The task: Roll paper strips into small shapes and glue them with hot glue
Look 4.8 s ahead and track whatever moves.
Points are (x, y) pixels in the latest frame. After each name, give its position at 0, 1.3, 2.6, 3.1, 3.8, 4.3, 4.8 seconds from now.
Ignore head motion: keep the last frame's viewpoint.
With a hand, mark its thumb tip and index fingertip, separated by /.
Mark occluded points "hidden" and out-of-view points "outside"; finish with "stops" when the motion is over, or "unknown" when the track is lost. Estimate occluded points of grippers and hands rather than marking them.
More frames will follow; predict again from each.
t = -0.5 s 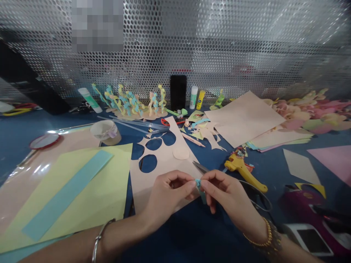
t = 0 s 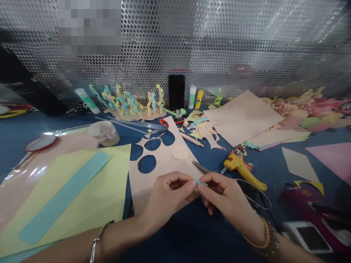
narrow light blue paper strip: (198, 183) (196, 185) (196, 193) (200, 190) (197, 184) stops
left hand: (194, 182)/(196, 187) (195, 187)/(194, 185) (194, 197)/(200, 186) (196, 186)/(193, 180) stops
right hand: (196, 184)/(196, 187) (199, 186)/(200, 187) (200, 194)/(203, 187) (198, 196)/(197, 186) (198, 185)/(199, 185) stops

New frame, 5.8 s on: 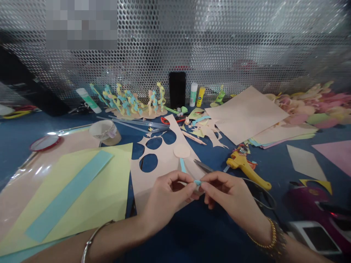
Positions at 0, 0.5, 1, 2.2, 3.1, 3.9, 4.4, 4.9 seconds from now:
narrow light blue paper strip: (197, 183) (197, 181) (197, 182) (199, 183) (197, 181) (200, 181) (203, 196) (204, 198)
left hand: (196, 183)/(194, 186) (196, 182)/(199, 185) (198, 185)/(196, 187) (196, 182)/(196, 188) (197, 181)/(196, 186) (196, 180)/(196, 186) (192, 196)/(201, 200) (192, 193)/(199, 195)
right hand: (199, 183)/(199, 185) (200, 183)/(200, 185) (197, 187)/(197, 187) (196, 189)/(198, 189) (200, 180)/(198, 191) (198, 186)/(198, 187) (207, 192)/(204, 192) (209, 197)/(202, 196)

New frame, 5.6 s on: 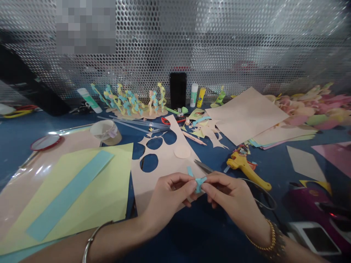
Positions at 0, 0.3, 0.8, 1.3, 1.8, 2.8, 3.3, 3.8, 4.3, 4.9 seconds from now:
right hand: (202, 186)/(199, 186) (203, 187)/(197, 185) (200, 187)/(193, 181) (201, 186)/(194, 181) (201, 189)/(194, 183) (202, 185)/(197, 184) (202, 183)/(200, 185) (204, 176)/(199, 180) (202, 177)/(205, 191) (204, 175)/(207, 190)

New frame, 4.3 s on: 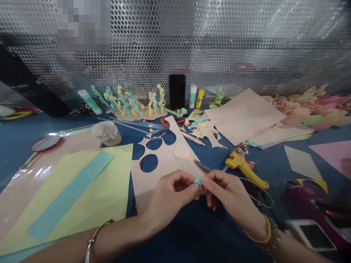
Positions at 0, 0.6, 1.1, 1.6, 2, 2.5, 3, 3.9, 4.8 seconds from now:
narrow light blue paper strip: (198, 181) (200, 181) (208, 184) (208, 170) (207, 169) (206, 173) (206, 173) (208, 174) (209, 171)
left hand: (200, 185)/(197, 186) (202, 184)/(198, 189) (210, 174)/(208, 179) (209, 168)/(208, 169) (208, 176)/(209, 168) (204, 168)/(205, 169) (204, 169)/(205, 170) (207, 171)/(207, 174) (207, 172)/(207, 169)
right hand: (201, 176)/(204, 190) (203, 175)/(206, 189) (211, 170)/(213, 185) (212, 174)/(213, 184) (213, 173)/(210, 180) (212, 173)/(211, 182) (210, 174)/(209, 180) (210, 177)/(208, 182) (212, 172)/(210, 183)

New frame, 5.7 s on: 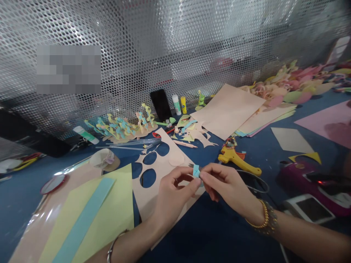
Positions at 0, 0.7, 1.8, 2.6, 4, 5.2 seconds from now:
left hand: (199, 178)/(198, 173) (202, 180)/(201, 180) (195, 175)/(196, 178) (195, 173)/(197, 179) (194, 173)/(198, 177) (193, 173)/(193, 178)

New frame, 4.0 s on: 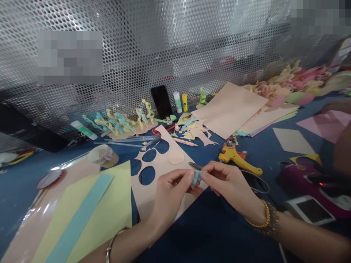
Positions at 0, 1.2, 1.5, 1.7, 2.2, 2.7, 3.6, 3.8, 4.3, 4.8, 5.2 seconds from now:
right hand: (200, 173)/(201, 180) (201, 166)/(202, 177) (199, 170)/(198, 177) (199, 171)/(197, 177) (198, 174)/(193, 177) (197, 178)/(194, 180) (200, 170)/(202, 184) (199, 171)/(201, 182) (199, 172)/(200, 184) (199, 173)/(200, 182) (198, 175)/(199, 182)

